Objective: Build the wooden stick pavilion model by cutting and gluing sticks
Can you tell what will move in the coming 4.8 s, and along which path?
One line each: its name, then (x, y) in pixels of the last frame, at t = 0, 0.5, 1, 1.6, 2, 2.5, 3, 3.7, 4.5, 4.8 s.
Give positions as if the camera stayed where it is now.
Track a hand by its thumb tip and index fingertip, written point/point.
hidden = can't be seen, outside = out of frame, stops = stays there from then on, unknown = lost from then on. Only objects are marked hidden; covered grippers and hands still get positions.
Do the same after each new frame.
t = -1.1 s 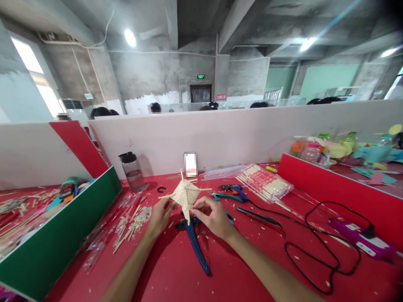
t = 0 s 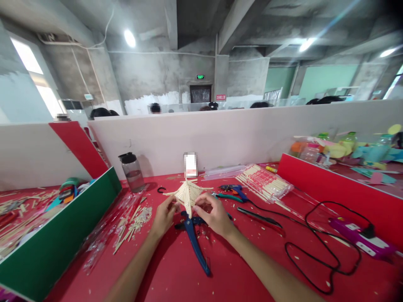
left hand: (179, 203)/(178, 208) (180, 203)/(179, 208) (180, 203)/(179, 208) (180, 203)/(180, 208) (179, 202)/(180, 205) (186, 198)/(186, 200) (183, 204)/(187, 200) (182, 208)/(194, 197) stops
right hand: (195, 207)/(196, 205) (196, 205)/(197, 204) (195, 206)/(198, 203) (195, 205)/(198, 202) (194, 205)/(196, 202) (196, 200)/(200, 197) stops

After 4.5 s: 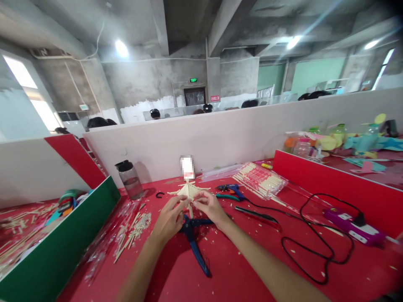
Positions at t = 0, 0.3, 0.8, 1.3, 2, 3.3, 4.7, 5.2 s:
light blue marker pen: hidden hidden hidden hidden hidden (212, 207) (213, 197) (209, 207)
right hand: (193, 203)/(196, 199) (193, 202)/(196, 199) (193, 203)/(195, 199) (193, 203)/(195, 198) (194, 203)/(196, 199) (214, 211)/(210, 206) (203, 199)/(199, 198) (201, 207)/(201, 207)

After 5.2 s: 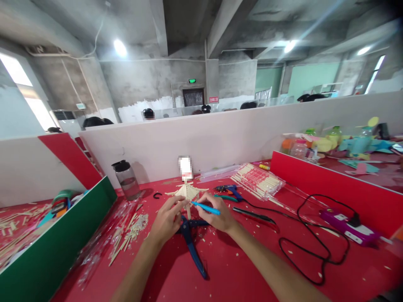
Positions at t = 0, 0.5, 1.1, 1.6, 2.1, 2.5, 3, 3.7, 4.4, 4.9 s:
right hand: (199, 208)/(199, 208) (198, 209)/(198, 208) (198, 209)/(197, 208) (193, 206)/(192, 204) (194, 204)/(193, 202) (193, 204)/(193, 203) (193, 205)/(192, 202) (200, 200)/(194, 195) (196, 208)/(198, 209) (196, 208)/(197, 210)

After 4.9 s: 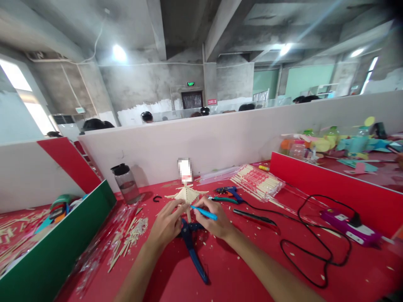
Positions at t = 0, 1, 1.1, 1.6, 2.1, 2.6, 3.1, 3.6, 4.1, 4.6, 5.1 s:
left hand: (175, 216)/(190, 206) (176, 216)/(189, 206) (176, 216)/(189, 206) (176, 216)/(189, 206) (175, 216)/(189, 205) (175, 215)/(185, 202) (175, 215)/(184, 202) (175, 215)/(184, 203) (178, 212)/(184, 203) (184, 214)/(186, 204) (185, 214)/(188, 201)
right hand: (196, 211)/(197, 213) (197, 212)/(197, 213) (196, 212)/(197, 213) (196, 211)/(196, 212) (196, 206)/(193, 204) stops

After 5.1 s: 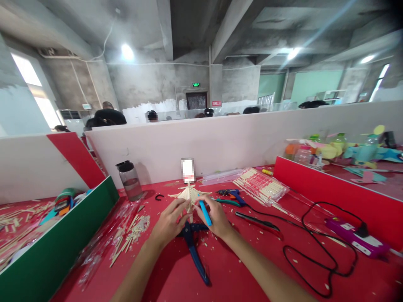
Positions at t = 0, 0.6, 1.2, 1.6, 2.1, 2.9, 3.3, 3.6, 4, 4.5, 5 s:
wooden stick pavilion model: (190, 195) (190, 196) (188, 195) (181, 194) stops
light blue marker pen: (205, 212) (205, 213) (205, 213) (203, 218) (206, 221) (206, 224) (214, 209) (212, 211) (211, 211) (210, 207) (211, 200)
left hand: (188, 214)/(191, 201) (188, 210)/(190, 199) (188, 207)/(189, 196) (180, 203)/(181, 193) (180, 214)/(187, 210) (189, 221)/(191, 223) (190, 222)/(189, 226) (190, 223)/(190, 227) (191, 223)/(191, 227) (193, 223)/(198, 226) (193, 223)/(196, 227)
right hand: (198, 208)/(196, 204) (198, 207)/(195, 204) (198, 208)/(195, 204) (197, 211)/(194, 207) (198, 217)/(194, 212) (197, 222)/(194, 217) (211, 207)/(207, 205) (211, 210)/(204, 207) (210, 211)/(204, 207) (198, 211)/(199, 210) (202, 201)/(196, 203)

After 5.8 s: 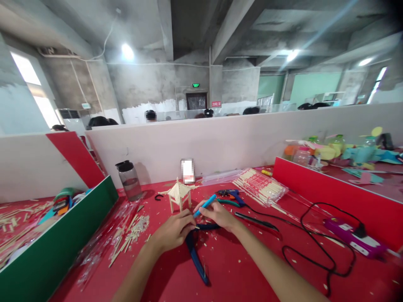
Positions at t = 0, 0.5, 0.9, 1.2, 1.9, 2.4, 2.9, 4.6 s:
light blue marker pen: (206, 205) (208, 201) (207, 201) (208, 201) (209, 200) (210, 193) (205, 195) (206, 211)
large dark blue cutters: (192, 243) (192, 243) (192, 243) (192, 243) (192, 243) (192, 243) (192, 243) (198, 232)
right hand: (199, 209)/(197, 212) (202, 203)/(199, 208) (203, 202)/(198, 207) (204, 202)/(200, 207) (202, 201)/(200, 207) (207, 194)/(204, 200) (206, 195)/(206, 203) (197, 236)/(197, 228)

